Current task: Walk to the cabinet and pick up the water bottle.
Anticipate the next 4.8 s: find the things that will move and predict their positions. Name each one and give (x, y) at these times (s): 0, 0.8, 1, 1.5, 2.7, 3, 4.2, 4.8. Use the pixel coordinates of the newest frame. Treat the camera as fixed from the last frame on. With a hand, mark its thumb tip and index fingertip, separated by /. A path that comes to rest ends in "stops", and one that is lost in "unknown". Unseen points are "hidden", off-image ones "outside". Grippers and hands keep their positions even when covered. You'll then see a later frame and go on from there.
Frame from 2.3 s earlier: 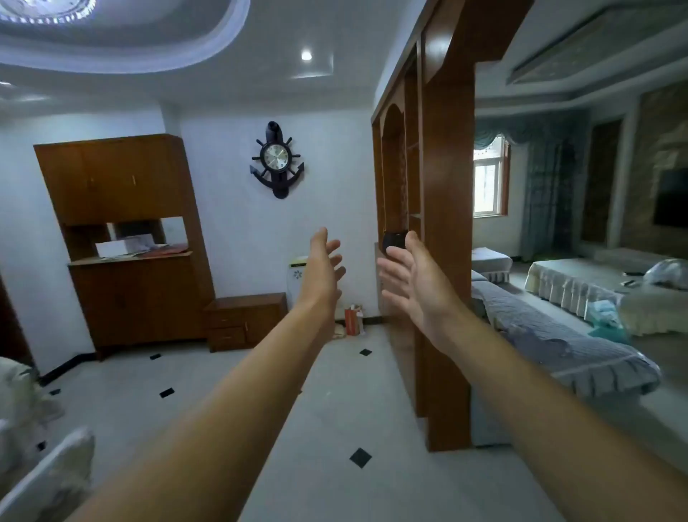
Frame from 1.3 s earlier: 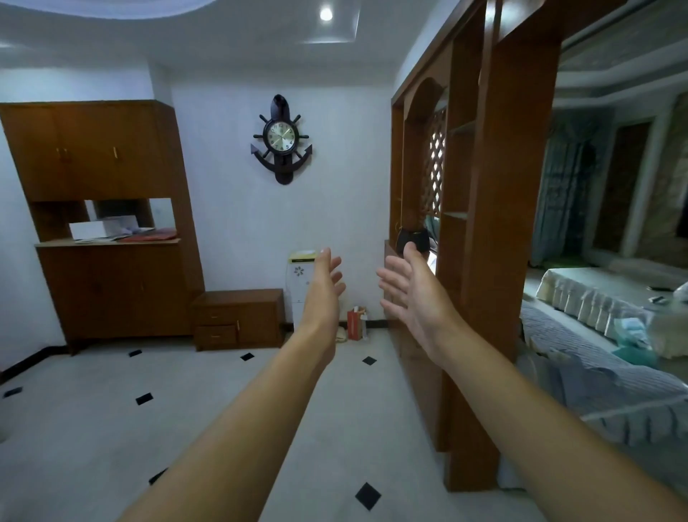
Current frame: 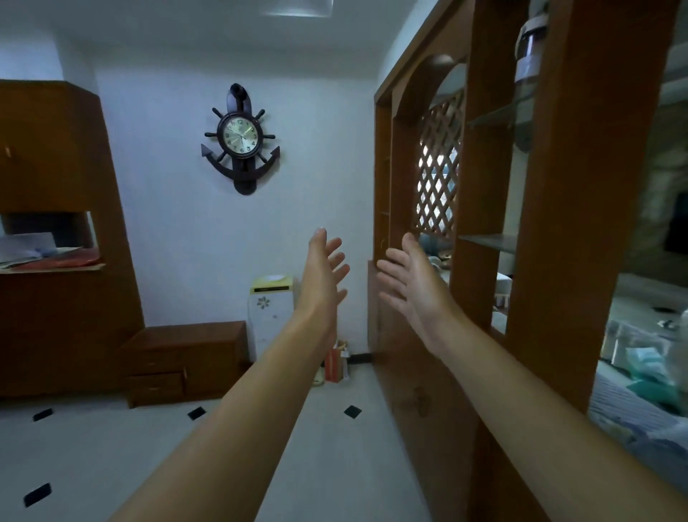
left hand: (323, 233)/(343, 240) (325, 236)/(338, 240) (311, 241)/(322, 245) (303, 228)/(308, 231) (349, 218)/(355, 221) (368, 218)/(376, 220) (433, 200)/(452, 202) (436, 195)/(455, 197)
right hand: (405, 235)/(388, 245) (364, 229)/(357, 234) (351, 231)/(342, 237) (336, 227)/(327, 233) (370, 219)/(365, 223) (386, 217)/(385, 221) (453, 204)/(467, 210) (456, 200)/(470, 206)

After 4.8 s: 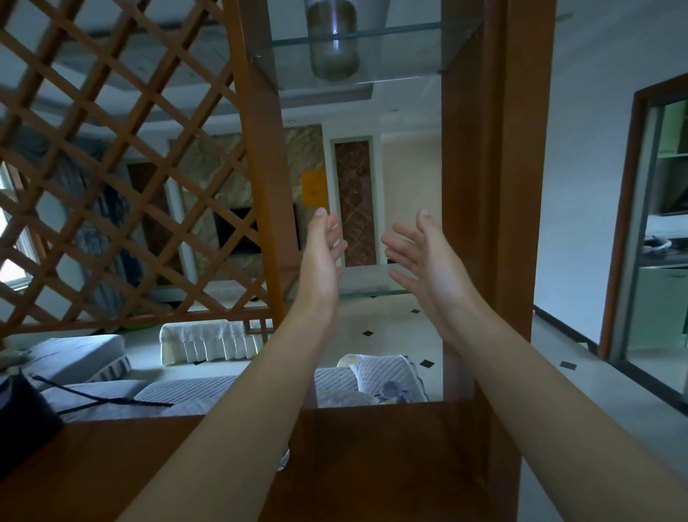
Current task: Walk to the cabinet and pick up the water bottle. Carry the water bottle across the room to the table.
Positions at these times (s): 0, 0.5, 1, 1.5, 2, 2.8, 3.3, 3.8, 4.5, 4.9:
translucent water bottle with white lid and handle: (332, 27) (332, 27) (332, 27) (332, 27) (332, 27) (332, 27) outside outside outside outside
left hand: (319, 211)/(336, 212) (329, 191)/(345, 195) (326, 53)/(347, 68) outside outside outside outside outside outside outside
right hand: (418, 213)/(393, 224) (428, 193)/(404, 206) (435, 47)/(405, 73) outside outside outside outside outside outside outside

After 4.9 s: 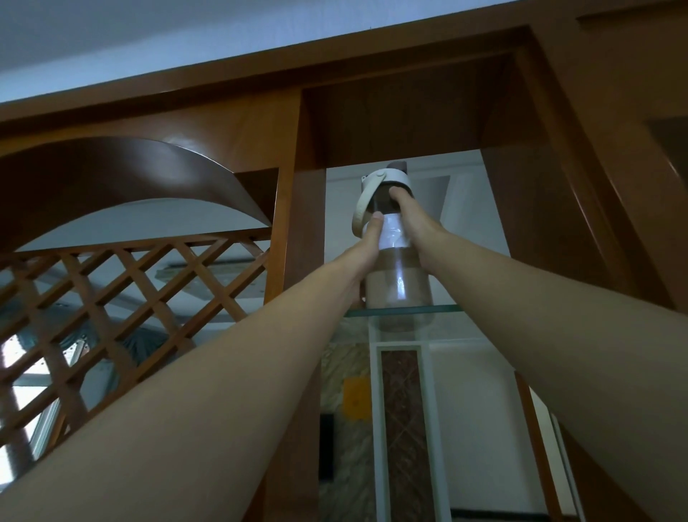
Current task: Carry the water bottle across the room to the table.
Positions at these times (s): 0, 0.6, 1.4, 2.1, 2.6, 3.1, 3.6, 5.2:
translucent water bottle with white lid and handle: (394, 236) (394, 234) (392, 234) (392, 219) (377, 202) (332, 318) (301, 513) hidden
left hand: (383, 210)/(394, 254) (370, 207)/(399, 250) (360, 210)/(395, 245) (358, 187)/(391, 226) (336, 156)/(383, 212) (269, 268)/(326, 314) (218, 425)/(295, 508) unknown
right hand: (387, 192)/(386, 222) (384, 184)/(384, 215) (385, 178)/(389, 215) (385, 151)/(391, 195) (367, 111)/(383, 171) (314, 208)/(336, 268) (312, 343)/(311, 395) unknown

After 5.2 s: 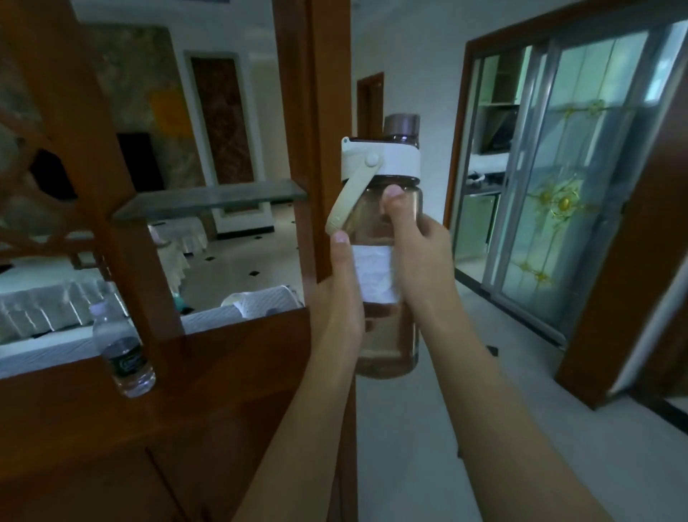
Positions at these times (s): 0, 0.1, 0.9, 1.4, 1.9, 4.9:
translucent water bottle with white lid and handle: (383, 258) (397, 278) (430, 261) (480, 254) (509, 249) (362, 166)
right hand: (388, 188)/(377, 211) (401, 214)/(389, 237) (440, 216)/(429, 237) (491, 214)/(477, 230) (523, 213)/(506, 228) (362, 152)/(356, 164)

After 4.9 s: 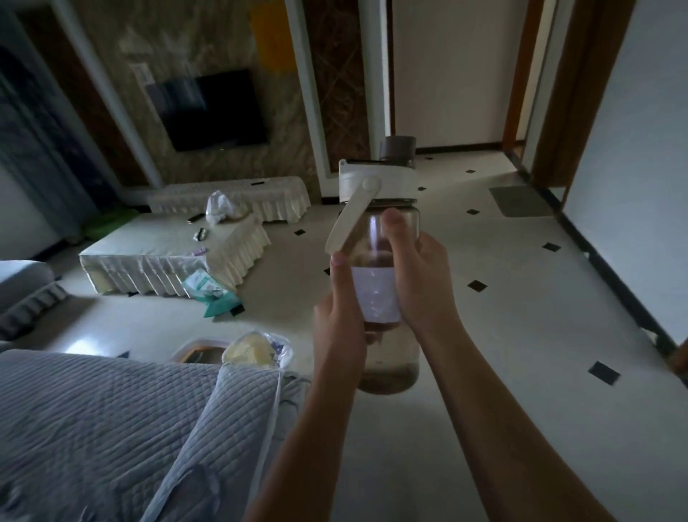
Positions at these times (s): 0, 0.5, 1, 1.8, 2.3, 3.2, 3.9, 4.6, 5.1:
translucent water bottle with white lid and handle: (382, 278) (335, 219) (307, 181) (310, 142) (276, 135) (235, 134) (173, 142) (136, 153) (122, 147)
right hand: (386, 215)/(370, 250) (331, 171)/(323, 201) (298, 139)/(298, 166) (306, 117)/(301, 135) (271, 111)/(267, 127) (229, 115)/(227, 129) (164, 126)/(164, 140) (127, 140)/(129, 153) (113, 133)/(114, 145)

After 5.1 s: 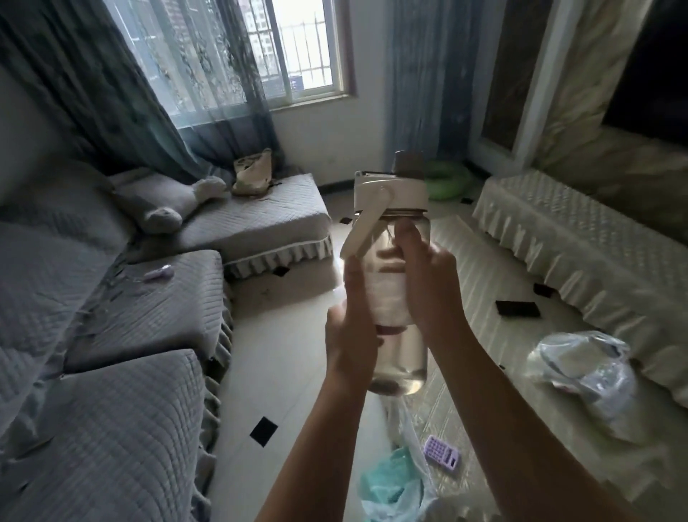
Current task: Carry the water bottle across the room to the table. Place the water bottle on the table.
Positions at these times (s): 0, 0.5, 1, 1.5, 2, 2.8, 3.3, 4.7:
translucent water bottle with white lid and handle: (394, 284) (422, 198) (415, 205) (406, 210) (393, 185) (397, 173) (392, 176) (415, 261)
left hand: (352, 259)/(396, 291) (398, 170)/(429, 201) (394, 175)/(426, 216) (390, 180)/(415, 216) (390, 170)/(393, 201) (390, 156)/(397, 187) (391, 163)/(394, 187) (408, 253)/(416, 263)
right hand: (399, 221)/(382, 253) (434, 150)/(431, 178) (428, 159)/(430, 187) (427, 172)/(426, 189) (405, 159)/(409, 172) (407, 152)/(410, 165) (400, 158)/(406, 170) (416, 257)/(424, 259)

